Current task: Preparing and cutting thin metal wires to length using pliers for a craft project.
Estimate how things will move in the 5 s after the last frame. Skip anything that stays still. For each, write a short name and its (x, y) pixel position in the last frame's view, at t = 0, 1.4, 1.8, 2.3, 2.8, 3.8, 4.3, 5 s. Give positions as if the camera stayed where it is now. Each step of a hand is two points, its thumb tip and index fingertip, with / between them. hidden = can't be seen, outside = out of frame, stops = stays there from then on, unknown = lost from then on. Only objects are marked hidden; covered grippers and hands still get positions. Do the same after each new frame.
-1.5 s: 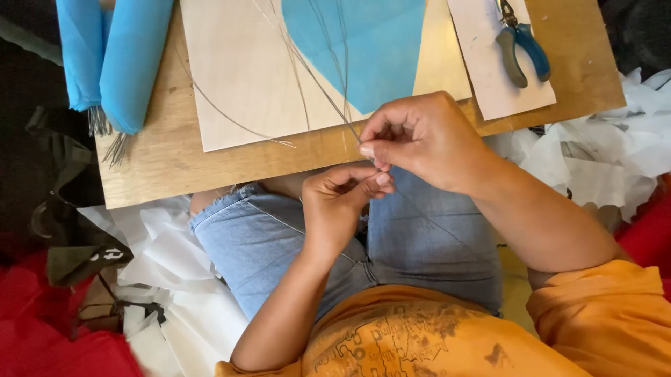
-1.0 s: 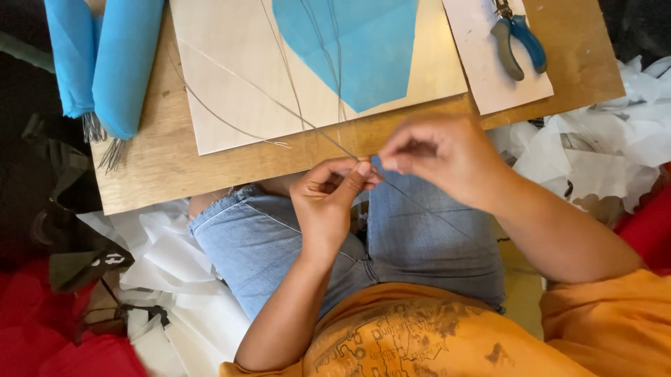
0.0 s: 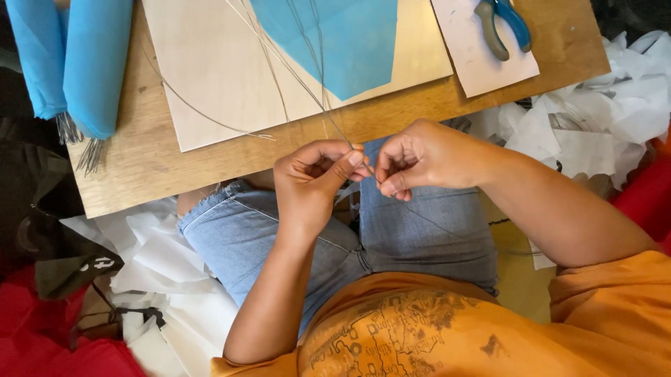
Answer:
pair of thin wire lengths: (304, 86) (327, 139) (297, 141) (212, 168) (196, 184) (287, 202) (347, 191) (365, 194)
long coiled thin wire: (435, 224) (418, 190) (413, 188) (386, 186) (387, 203) (373, 179) (379, 178) (384, 187)
left hand: (360, 153)/(356, 148) (398, 179)/(394, 176) (388, 178)/(385, 174) (347, 188)/(341, 187) (341, 210)/(331, 206) (388, 248)/(379, 243) (358, 192)/(369, 187) (373, 194)/(384, 196)
right hand: (387, 194)/(388, 190) (421, 195)/(421, 189) (417, 191)/(414, 190) (392, 188)/(388, 183) (413, 217)/(395, 205) (390, 174)/(384, 172) (392, 189)/(376, 174) (400, 175)/(392, 187)

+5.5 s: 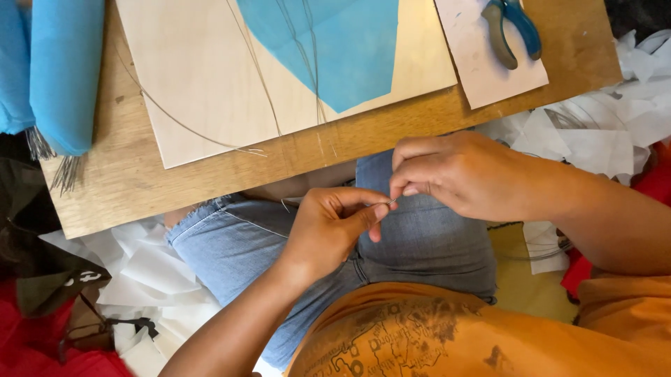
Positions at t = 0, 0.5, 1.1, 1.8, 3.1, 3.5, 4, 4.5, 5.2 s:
pliers with blue and grey handles: (508, 21) (508, 3) (603, 46) (418, 214) (425, 220) (425, 220) (426, 220) (428, 222) (429, 227)
pair of thin wire lengths: (377, 206) (387, 217) (379, 204) (391, 203) (398, 217) (397, 218) (398, 220) (400, 220) (408, 226)
long coiled thin wire: (396, 199) (523, 173) (497, 161) (477, 168) (475, 187) (472, 189) (465, 189) (468, 193) (449, 204)
left hand: (383, 208)/(394, 208) (386, 217)/(397, 219) (378, 206)/(389, 206) (387, 210)/(394, 201) (392, 220)/(400, 216) (390, 220)/(400, 215) (392, 223)/(402, 225) (393, 220)/(404, 225) (401, 226)/(412, 226)
right hand: (421, 187)/(407, 196) (500, 26)/(526, 22) (646, 71)/(598, 88) (449, 236)/(455, 243) (445, 244)/(441, 248) (441, 245)/(440, 250) (438, 242)/(441, 242) (431, 244)/(445, 240) (427, 248)/(440, 243)

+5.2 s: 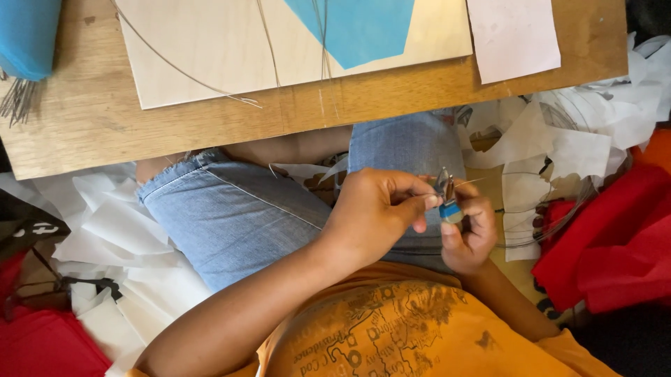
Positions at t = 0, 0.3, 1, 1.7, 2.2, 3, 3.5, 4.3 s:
pliers with blue and grey handles: (449, 203) (458, 207) (468, 208) (464, 207) (465, 206) (463, 204) (465, 207) (420, 188)
pair of thin wire lengths: (433, 199) (439, 206) (302, 259) (300, 257) (301, 257) (299, 256) (302, 249) (293, 242)
long coiled thin wire: (482, 179) (488, 186) hidden hidden hidden hidden (488, 166) (508, 161)
left hand: (425, 199)/(437, 200) (431, 208)/(444, 209) (456, 227)/(440, 224) (452, 222)/(429, 226) (452, 220)/(435, 225) (452, 216)/(426, 213) (420, 202)/(425, 212) (395, 187)/(404, 188)
right hand: (442, 225)/(453, 222) (450, 224)/(453, 220) (453, 228)/(432, 191) (454, 218)/(434, 187) (455, 215)/(434, 190) (456, 211)/(436, 194) (460, 234)/(470, 222) (405, 208)/(405, 185)

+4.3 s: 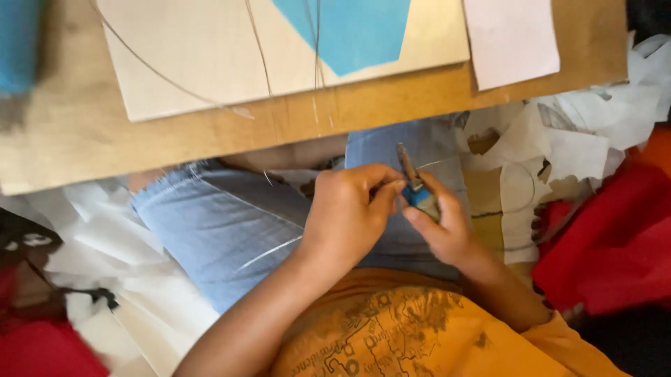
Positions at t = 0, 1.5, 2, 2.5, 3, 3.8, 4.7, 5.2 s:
pliers with blue and grey handles: (417, 191) (361, 193) (366, 200) outside outside stops
pair of thin wire lengths: (283, 245) outside outside stops
long coiled thin wire: (514, 164) hidden hidden hidden hidden hidden (313, 165) (363, 175)
left hand: (394, 189)/(404, 191) (351, 23)/(392, 3) (367, 178)/(373, 173) (204, 181)/(217, 171) (210, 174)/(224, 167) (214, 172)/(228, 161) (307, 171)/(310, 161) (191, 197)/(179, 196)
right hand: (402, 211)/(401, 187) (354, 208)/(352, 190) (359, 206)/(343, 179) outside outside (540, 173)/(556, 169) (320, 181)/(313, 198) (465, 172)/(456, 174)

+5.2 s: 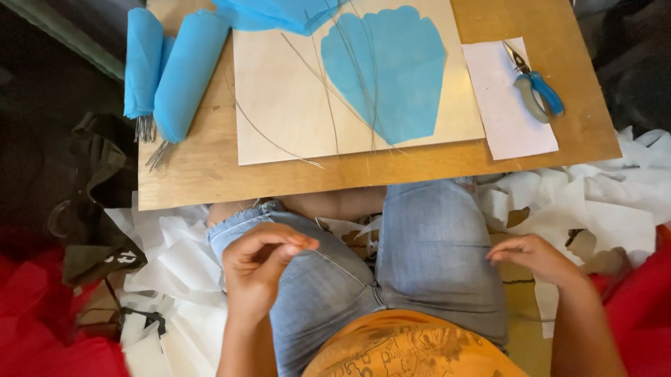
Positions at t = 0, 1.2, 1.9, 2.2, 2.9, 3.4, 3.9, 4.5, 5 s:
long coiled thin wire: (404, 251) (318, 156) (321, 174) (330, 158) (334, 170) (328, 148) (312, 134) (340, 140) (333, 144)
left hand: (299, 246)/(296, 244) (239, 36)/(245, 20) (289, 124)/(290, 117) (321, 133)/(320, 124) (312, 119)/(307, 103) (297, 99)/(296, 87) (260, 68)/(260, 59) (332, 117)/(328, 106) (313, 115)/(311, 110)
right hand: (498, 257)/(491, 260) (361, 210)/(333, 189) (357, 231)/(357, 247) (351, 194)/(338, 201) (347, 201)/(350, 219) (349, 191)/(349, 205) (341, 162)/(345, 182) (350, 145)/(348, 164) (352, 170)/(351, 186)

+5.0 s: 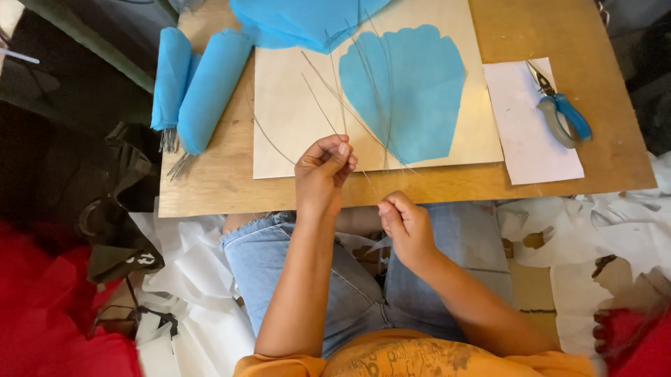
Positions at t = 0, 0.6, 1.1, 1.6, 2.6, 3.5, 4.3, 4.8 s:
long coiled thin wire: (364, 174) (383, 191) (366, 189) (375, 179) (379, 190) (392, 195) (378, 188) (381, 180)
left hand: (346, 146)/(344, 140) (369, 164)/(369, 156) (322, 123)/(316, 104) (335, 108)/(345, 117) (321, 132)/(327, 133) (367, 156)/(376, 136) (346, 132)/(353, 121) (341, 128)/(347, 122)
right hand: (382, 201)/(380, 216) (395, 198)/(386, 214) (395, 223)/(393, 240) (399, 217)/(384, 227) (414, 217)/(402, 229) (409, 211)/(396, 225) (398, 215)/(388, 229) (406, 213)/(396, 223)

